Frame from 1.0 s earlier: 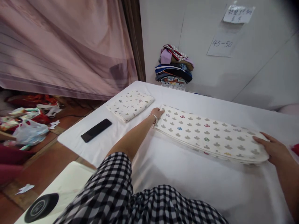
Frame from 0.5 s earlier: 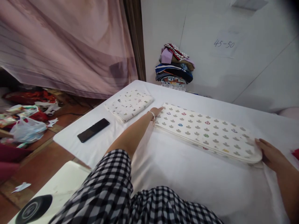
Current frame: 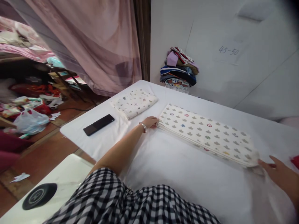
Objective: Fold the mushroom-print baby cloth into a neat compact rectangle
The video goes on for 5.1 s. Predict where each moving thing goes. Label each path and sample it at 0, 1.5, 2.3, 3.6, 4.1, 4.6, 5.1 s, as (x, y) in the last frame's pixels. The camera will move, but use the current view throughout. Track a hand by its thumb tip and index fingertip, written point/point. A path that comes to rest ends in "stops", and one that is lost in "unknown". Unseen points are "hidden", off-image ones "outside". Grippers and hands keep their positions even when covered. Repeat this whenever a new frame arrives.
left hand: (160, 120)/(158, 120) (157, 126)/(158, 126) (156, 125)/(157, 121) (161, 124)/(162, 124) (183, 134)/(184, 135) stops
right hand: (256, 158)/(258, 151) (159, 127)/(159, 125) (160, 125)/(159, 125) (198, 143)/(193, 142) (195, 140)/(192, 139) (194, 142)/(192, 142) (196, 141)/(192, 140)

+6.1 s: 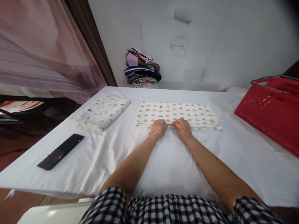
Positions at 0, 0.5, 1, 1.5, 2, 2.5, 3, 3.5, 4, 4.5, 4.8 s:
left hand: (166, 126)/(166, 128) (166, 126)/(165, 129) (166, 126)/(166, 126) (153, 125)/(156, 123) (145, 125)/(146, 123) (146, 125)/(147, 123) stops
right hand: (174, 124)/(172, 124) (174, 126)/(171, 125) (174, 126)/(172, 126) (174, 125)/(172, 127) (173, 125)/(172, 126) (202, 123)/(198, 123) (202, 125)/(200, 126) (203, 128)/(201, 127) (204, 125)/(202, 126) stops

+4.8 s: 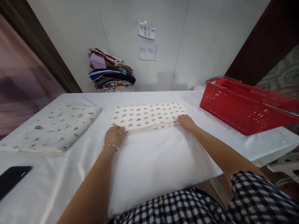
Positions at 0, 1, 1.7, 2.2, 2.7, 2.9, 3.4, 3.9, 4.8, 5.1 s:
left hand: (126, 131)/(125, 130) (126, 131)/(125, 130) (126, 131)/(125, 130) (158, 128)/(158, 127) (167, 123)/(167, 124) (166, 122)/(167, 123) (166, 124)/(167, 125) (167, 125)/(167, 124) (168, 124)/(167, 123) (169, 123)/(167, 124)

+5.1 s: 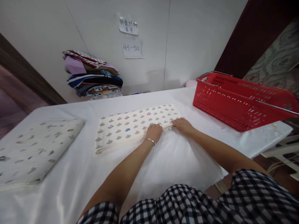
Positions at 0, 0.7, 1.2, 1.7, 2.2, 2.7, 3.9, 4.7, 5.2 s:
left hand: (162, 130)/(160, 130) (160, 127)/(160, 128) (160, 131)/(161, 132) (159, 131)/(161, 132) (161, 133)/(161, 133) (142, 138)/(143, 136) (96, 156)/(102, 147) (118, 134)/(112, 129) (120, 123)/(114, 119)
right hand: (175, 125)/(171, 123) (181, 117)/(177, 114) (182, 122)/(177, 119) (169, 128)/(168, 121) (168, 129)/(166, 122) (169, 129)/(167, 122) (147, 141)/(144, 132) (145, 144)/(142, 135) (142, 121)/(143, 116)

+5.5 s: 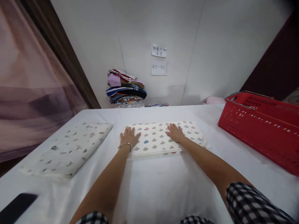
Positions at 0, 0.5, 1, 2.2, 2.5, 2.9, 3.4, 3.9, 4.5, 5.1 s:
right hand: (167, 132)/(167, 127) (180, 127)/(181, 122) (187, 126)/(189, 122) (177, 131)/(177, 126) (176, 131)/(177, 126) (169, 146)/(167, 139) (164, 149)/(161, 148) (160, 151)/(158, 152) (159, 154)/(158, 154) (160, 154)/(158, 155)

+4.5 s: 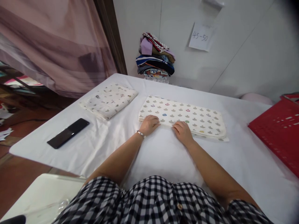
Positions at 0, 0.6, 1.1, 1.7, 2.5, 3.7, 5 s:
left hand: (159, 123)/(160, 124) (155, 121)/(154, 123) (143, 115)/(141, 118) (147, 120)/(149, 120) (143, 121)/(145, 122) (158, 123)/(158, 116) (187, 127)/(186, 128)
right hand: (174, 128)/(172, 127) (174, 127)/(171, 128) (175, 128)/(171, 128) (170, 126)/(168, 126) (159, 124)/(157, 124) (172, 128)/(168, 127) (211, 134)/(206, 132)

